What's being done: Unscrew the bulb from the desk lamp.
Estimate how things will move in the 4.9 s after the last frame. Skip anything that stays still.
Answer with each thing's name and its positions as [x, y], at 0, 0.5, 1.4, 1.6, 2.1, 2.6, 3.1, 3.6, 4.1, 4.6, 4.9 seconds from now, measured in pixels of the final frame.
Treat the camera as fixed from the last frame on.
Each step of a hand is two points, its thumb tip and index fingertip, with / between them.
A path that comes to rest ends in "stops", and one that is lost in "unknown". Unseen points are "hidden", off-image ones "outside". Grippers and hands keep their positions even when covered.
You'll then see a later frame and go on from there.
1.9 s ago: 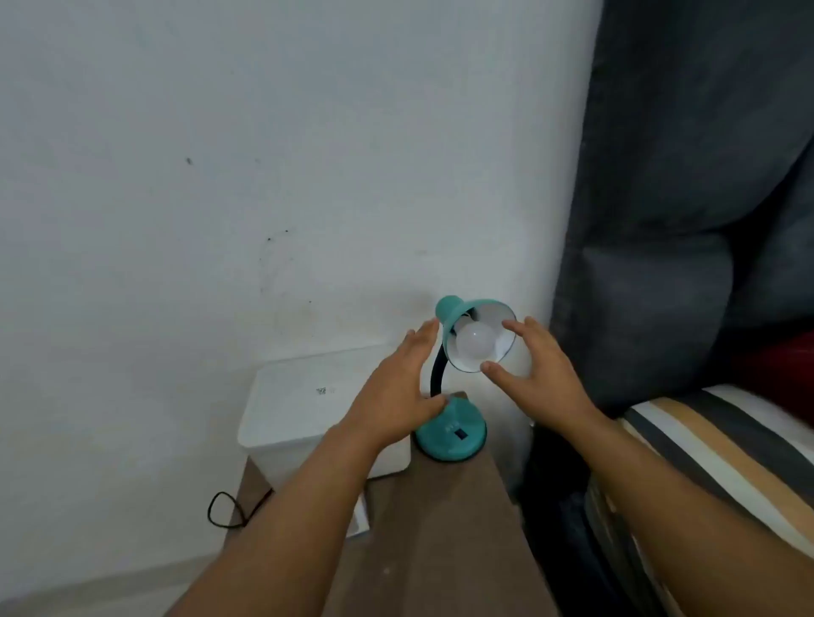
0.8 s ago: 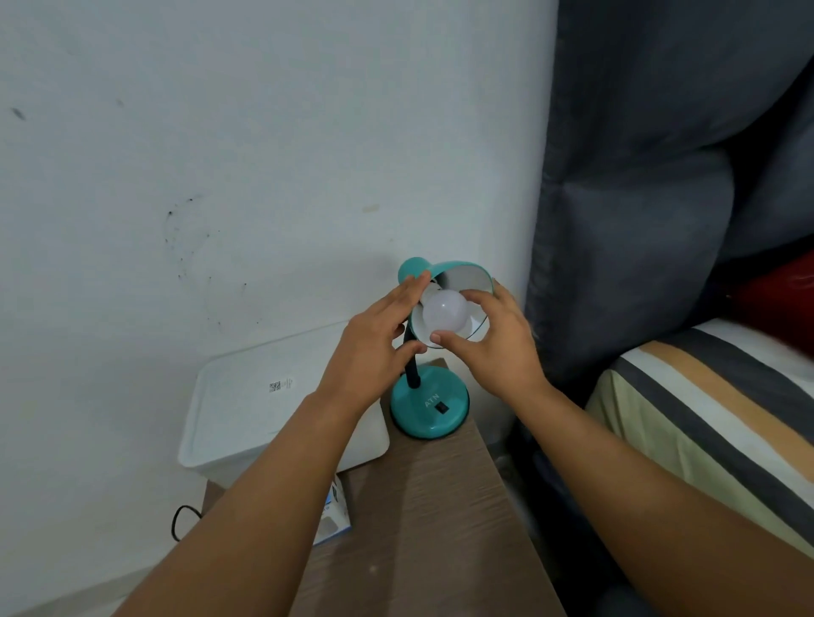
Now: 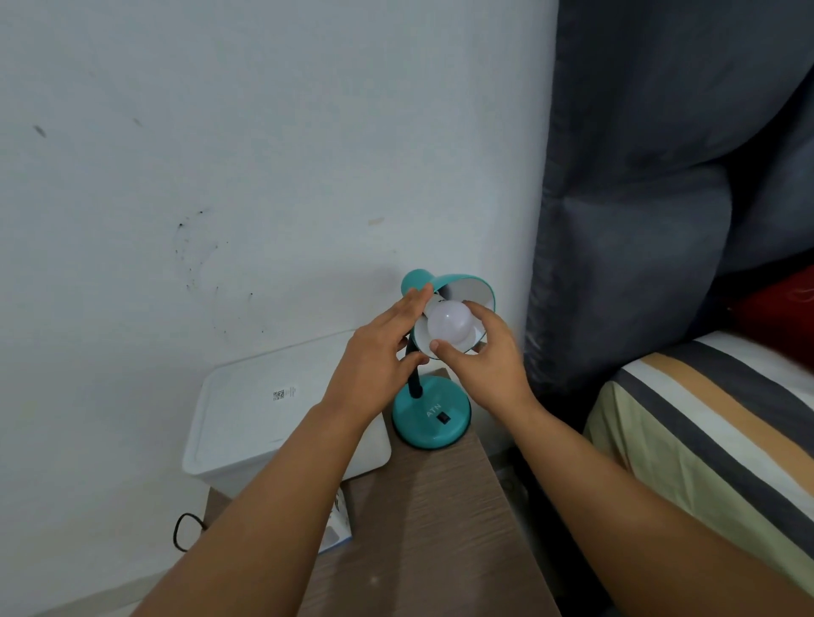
right hand: [431, 343]/[464, 302] [436, 351]/[458, 297] [438, 351]/[460, 301] [434, 329]/[462, 313] [432, 332]/[460, 309] [436, 348]/[460, 306] [436, 345]/[462, 301] [434, 349]/[466, 299] [432, 340]/[469, 310] [439, 335]/[468, 315] [447, 352]/[465, 307]

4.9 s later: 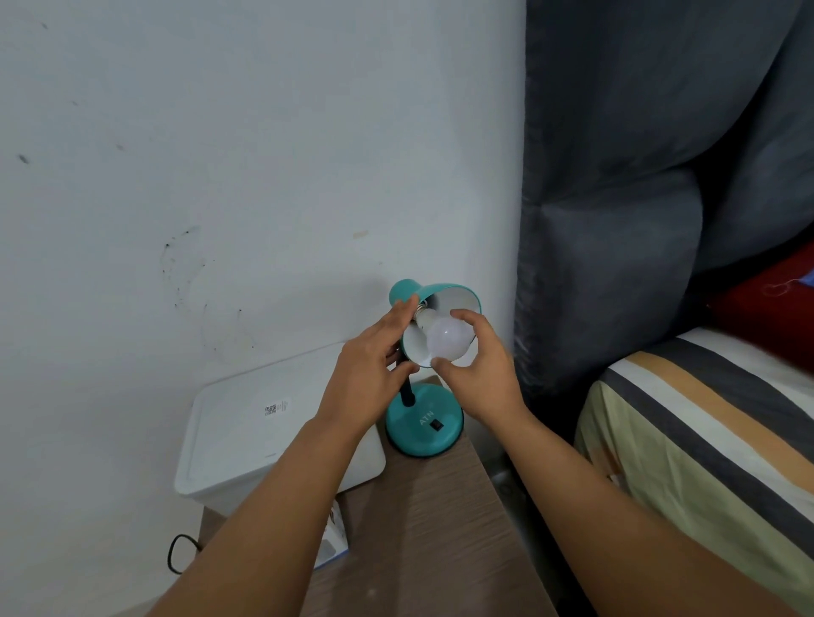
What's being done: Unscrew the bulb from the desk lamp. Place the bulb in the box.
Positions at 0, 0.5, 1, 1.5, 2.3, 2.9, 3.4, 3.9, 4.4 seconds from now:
white light bulb: [445, 335] [459, 347] [462, 473] [419, 478] [407, 472] [397, 482] stops
blue and white bulb carton: [334, 536] [334, 536] [334, 536] [334, 536] [334, 536] [334, 536] [315, 518] stops
left hand: [416, 366]/[412, 294] [422, 370]/[401, 295] [402, 518]/[370, 459] [410, 550]/[380, 493] [413, 562]/[388, 509] [315, 584]/[268, 554] [307, 556]/[290, 517] [298, 545]/[295, 524] [302, 548]/[297, 534]
right hand: [435, 359]/[451, 314] [446, 372]/[474, 325] [450, 505]/[472, 453] [411, 504]/[428, 465] [403, 496]/[430, 445] [329, 519]/[333, 477] [318, 531]/[322, 488] [308, 527]/[321, 487] [308, 528]/[325, 483]

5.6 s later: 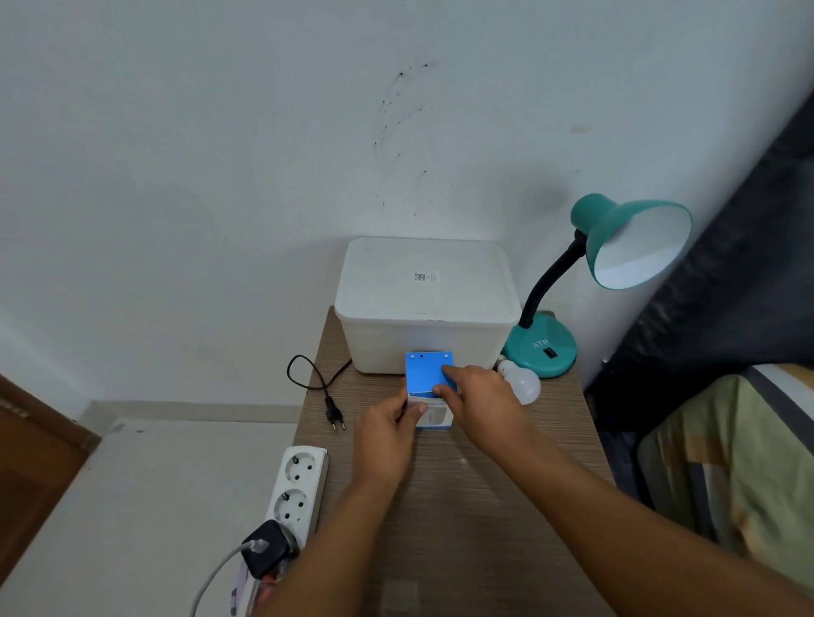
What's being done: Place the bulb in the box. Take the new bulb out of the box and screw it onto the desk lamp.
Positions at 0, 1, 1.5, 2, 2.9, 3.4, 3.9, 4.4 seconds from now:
white light bulb: hidden [428, 377] [431, 379] [429, 378] [439, 367] [493, 369] [515, 378] [539, 384]
left hand: [421, 402]/[421, 395] [412, 396]/[405, 342] [424, 399]/[400, 320] [418, 404]/[402, 320] [418, 396]/[406, 324] [416, 403]/[410, 344] [412, 433]/[412, 373] [420, 427]/[410, 373]
right hand: [437, 379]/[445, 365] [442, 343]/[449, 335] [422, 387]/[437, 355] [410, 387]/[442, 390] [443, 357]/[447, 351] [515, 366]/[500, 355] [537, 375]/[518, 368] [556, 379]/[552, 359]

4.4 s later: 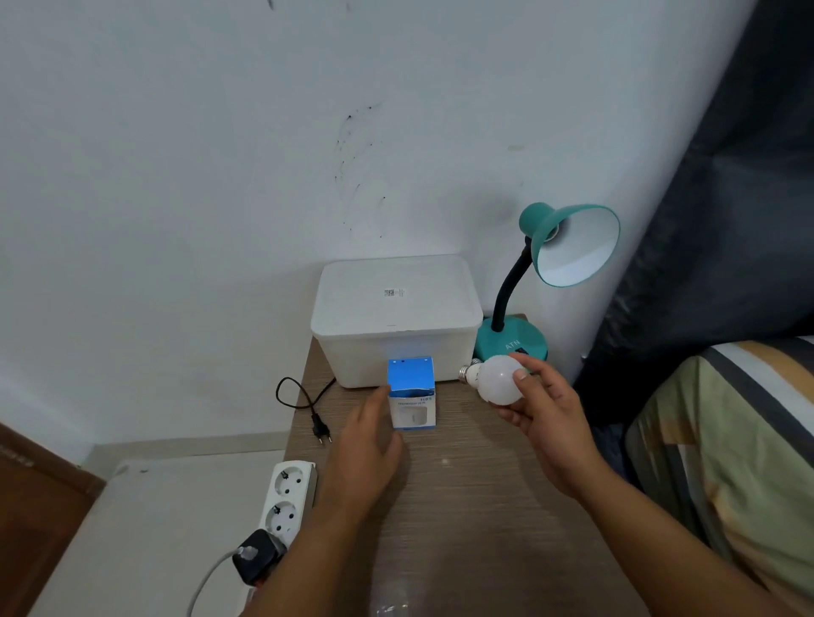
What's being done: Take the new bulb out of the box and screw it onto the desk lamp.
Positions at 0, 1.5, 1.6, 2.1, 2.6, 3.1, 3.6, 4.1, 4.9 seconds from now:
white light bulb: [497, 379] [577, 247] [576, 248] [575, 247] stops
left hand: [397, 432]/[385, 382] [547, 281]/[567, 201] [549, 281]/[571, 195] [542, 282]/[570, 203] [544, 282]/[573, 203] stops
right hand: [512, 373]/[508, 355] [556, 268]/[593, 235] [555, 269]/[591, 235] [557, 267]/[593, 236] [554, 275]/[592, 234] [552, 268]/[586, 230] [563, 251]/[590, 237] [561, 253]/[595, 240] [560, 263]/[586, 249]

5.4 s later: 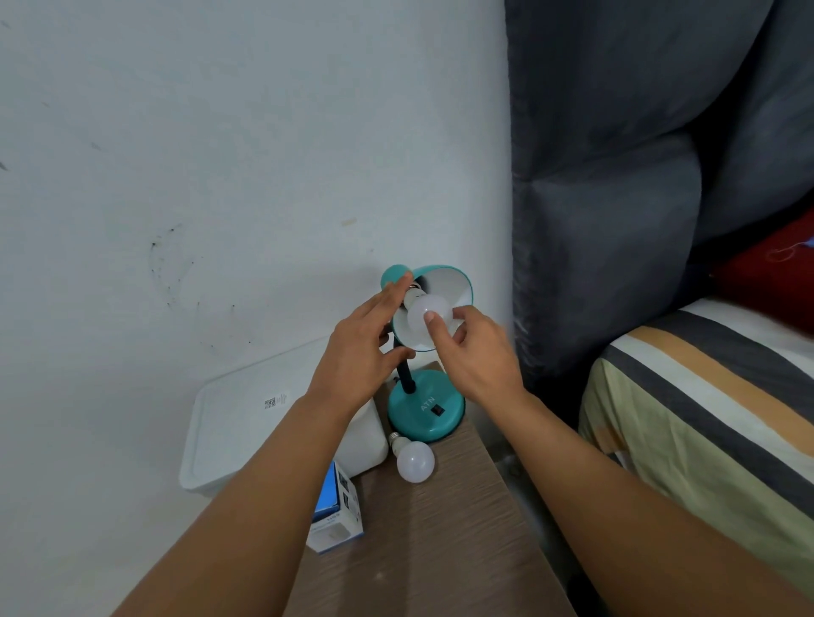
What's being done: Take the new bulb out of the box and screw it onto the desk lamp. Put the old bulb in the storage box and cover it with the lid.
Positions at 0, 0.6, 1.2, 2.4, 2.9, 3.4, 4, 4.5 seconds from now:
white storage box lid: [275, 403] [275, 403] [275, 403] [275, 403] [275, 403] [275, 403] [293, 394] [301, 394]
left hand: [413, 349]/[408, 271] [416, 348]/[408, 271] [416, 347]/[407, 272] [415, 349]/[406, 274] [411, 350]/[405, 274] [353, 381]/[332, 326] [228, 481]/[197, 441] [238, 469]/[191, 431]
right hand: [430, 313]/[452, 305] [416, 334]/[447, 292] [417, 324]/[446, 295] [417, 330]/[445, 295] [416, 330]/[449, 296] [422, 371]/[435, 323] [312, 445]/[341, 364] [310, 441]/[352, 358]

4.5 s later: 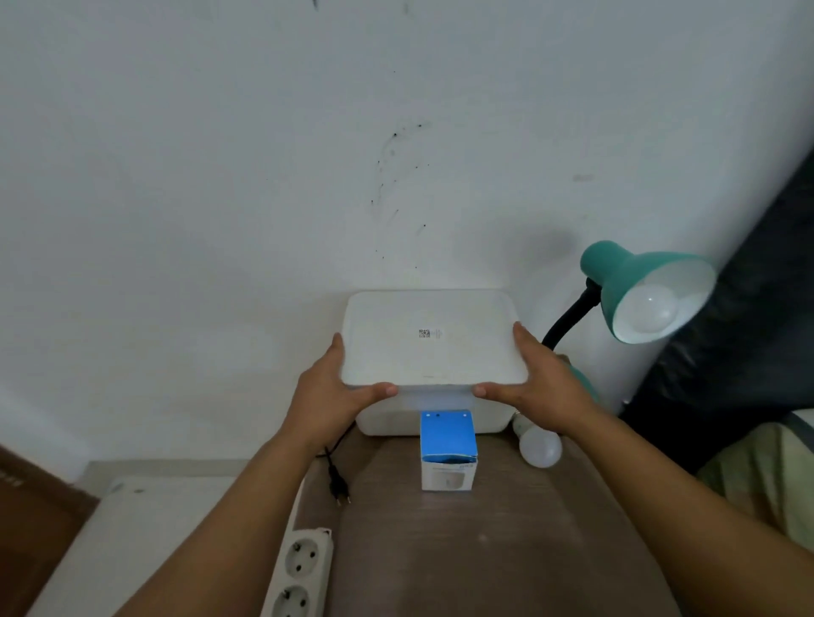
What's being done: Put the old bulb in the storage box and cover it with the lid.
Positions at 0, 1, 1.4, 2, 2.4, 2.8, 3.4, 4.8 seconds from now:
white light bulb: [538, 444] [538, 444] [538, 444] [538, 444] [538, 444] [538, 444] [538, 444] [489, 339]
white storage box lid: [431, 336] [474, 449] [493, 562] [478, 604] [477, 604] [484, 611] stops
left hand: [397, 385]/[344, 331] [447, 606]/[383, 483] outside outside outside outside/[391, 593] [407, 388]/[345, 354] [396, 384]/[349, 352]
right hand: [474, 386]/[517, 321] [567, 602]/[615, 454] outside/[642, 578] outside/[603, 615] outside/[603, 615] [574, 610]/[593, 532] [529, 462]/[548, 418] [475, 353]/[491, 326]

